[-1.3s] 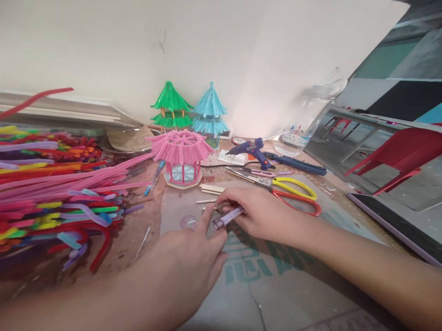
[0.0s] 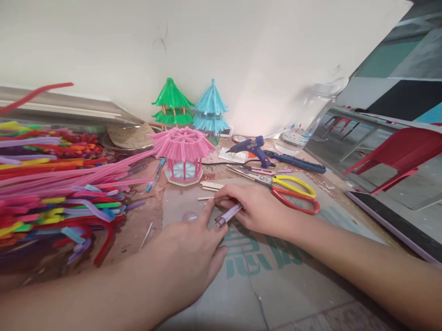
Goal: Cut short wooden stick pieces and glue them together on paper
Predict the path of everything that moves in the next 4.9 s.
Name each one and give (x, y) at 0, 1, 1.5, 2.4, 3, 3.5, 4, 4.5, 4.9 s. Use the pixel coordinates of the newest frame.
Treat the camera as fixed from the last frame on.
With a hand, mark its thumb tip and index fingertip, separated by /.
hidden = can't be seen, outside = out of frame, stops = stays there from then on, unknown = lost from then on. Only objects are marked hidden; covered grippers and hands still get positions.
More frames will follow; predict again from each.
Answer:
purple pen: (229, 215) (248, 177) (265, 215) (242, 214) (240, 215) (240, 217) (240, 218) (239, 217) (270, 211)
short wooden stick: hidden (228, 198) (218, 201) (212, 205) (210, 206) (210, 206) (210, 206) (210, 206) (215, 205)
left hand: (220, 245)/(221, 225) (220, 245)/(220, 226) (217, 248)/(223, 226) (222, 249)/(221, 225) (225, 251)/(222, 225) (227, 252)/(221, 227) (222, 251)/(221, 228) stops
right hand: (232, 207)/(217, 201) (249, 181)/(236, 175) (230, 207)/(219, 202) (223, 203)/(216, 209) (221, 208)/(214, 212) (220, 211)/(214, 214) (221, 210)/(213, 214) (222, 209)/(211, 213) (225, 200)/(218, 204)

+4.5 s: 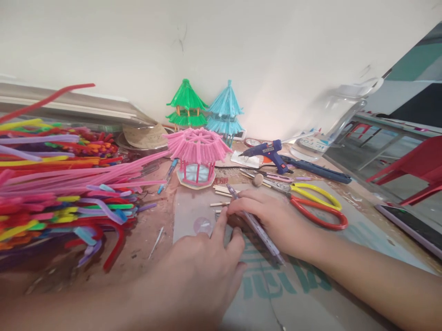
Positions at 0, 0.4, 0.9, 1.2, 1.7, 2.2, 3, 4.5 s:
purple pen: (256, 226) (296, 224) (281, 210) (281, 212) (280, 213) (281, 212) (283, 207) (281, 185)
short wooden stick: (223, 211) (229, 211) (227, 211) (228, 211) (228, 211) (228, 210) (229, 210) (241, 201)
left hand: (235, 262)/(234, 236) (233, 263)/(233, 232) (232, 261)/(236, 230) (232, 259)/(237, 230) (229, 261)/(237, 238) (232, 261)/(236, 229) (227, 260)/(234, 234) (210, 250)/(227, 228)
right hand: (237, 216)/(225, 220) (243, 207)/(234, 211) (237, 207)/(251, 212) (234, 208)/(250, 214) (235, 209)/(248, 214) (235, 207)/(248, 212) (237, 197)/(242, 203) (264, 165)/(266, 168)

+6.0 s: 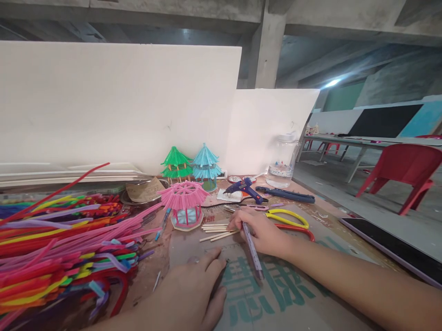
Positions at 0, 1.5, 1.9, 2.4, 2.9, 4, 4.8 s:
purple pen: (251, 248) (257, 246) (258, 243) (256, 239) (287, 186) (256, 217) (254, 229)
right hand: (244, 233)/(241, 233) (243, 230)/(235, 233) (243, 225)/(233, 229) (243, 225)/(234, 227) (259, 179)/(259, 182) (257, 209)/(250, 206) (252, 217)/(245, 216)

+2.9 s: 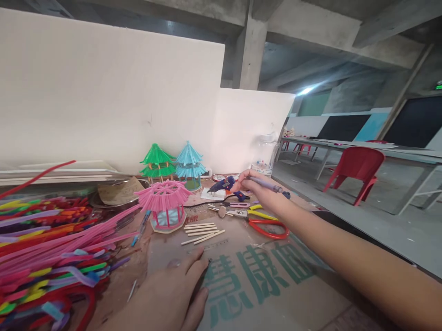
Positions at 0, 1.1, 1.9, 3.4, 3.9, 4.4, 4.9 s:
purple pen: (266, 185) (238, 215) (236, 228) (236, 266) (231, 261) (231, 255) (232, 265)
short wooden stick: hidden (222, 210) (220, 208) (204, 241) (198, 250) (202, 247) (199, 250)
left hand: (200, 287)/(210, 265) (199, 288)/(209, 266) (199, 290)/(211, 277) (207, 294)/(215, 274) (206, 295)/(215, 274) (209, 298)/(213, 274) (211, 299)/(213, 267)
right hand: (241, 179)/(241, 181) (240, 208)/(233, 205) (235, 216)/(228, 216) (218, 248)/(220, 253) (216, 245)/(217, 250) (214, 241)/(215, 243) (212, 250)/(212, 252)

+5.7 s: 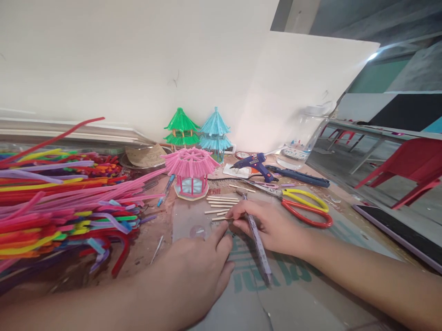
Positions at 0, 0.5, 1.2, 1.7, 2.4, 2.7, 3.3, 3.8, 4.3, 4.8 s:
purple pen: (258, 239) (258, 240) (259, 242) (260, 242) (259, 242) (259, 243) (288, 228) (276, 215) (280, 218) (273, 215)
right hand: (235, 222)/(236, 225) (235, 223)/(237, 227) (235, 224)/(237, 228) (235, 225)/(236, 228) (236, 224)/(236, 228) (235, 224)/(236, 228) (248, 218)/(231, 219) (238, 216)/(241, 213) (239, 213)/(233, 212) (242, 217)/(246, 218)

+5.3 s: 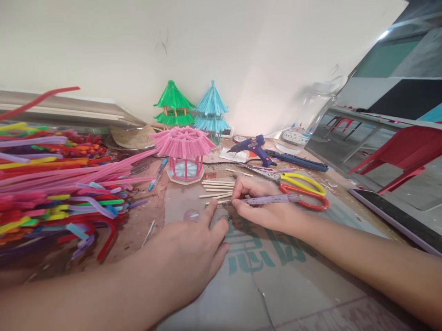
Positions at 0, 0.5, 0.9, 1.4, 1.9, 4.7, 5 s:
purple pen: (268, 200) (265, 201) (266, 201) (267, 200) (266, 201) (247, 215) (247, 212)
right hand: (236, 204)/(239, 205) (236, 204)/(239, 205) (235, 203)/(239, 205) (235, 201)/(239, 203) (235, 201)/(239, 205) (239, 197)/(231, 197) (235, 197)/(230, 201)

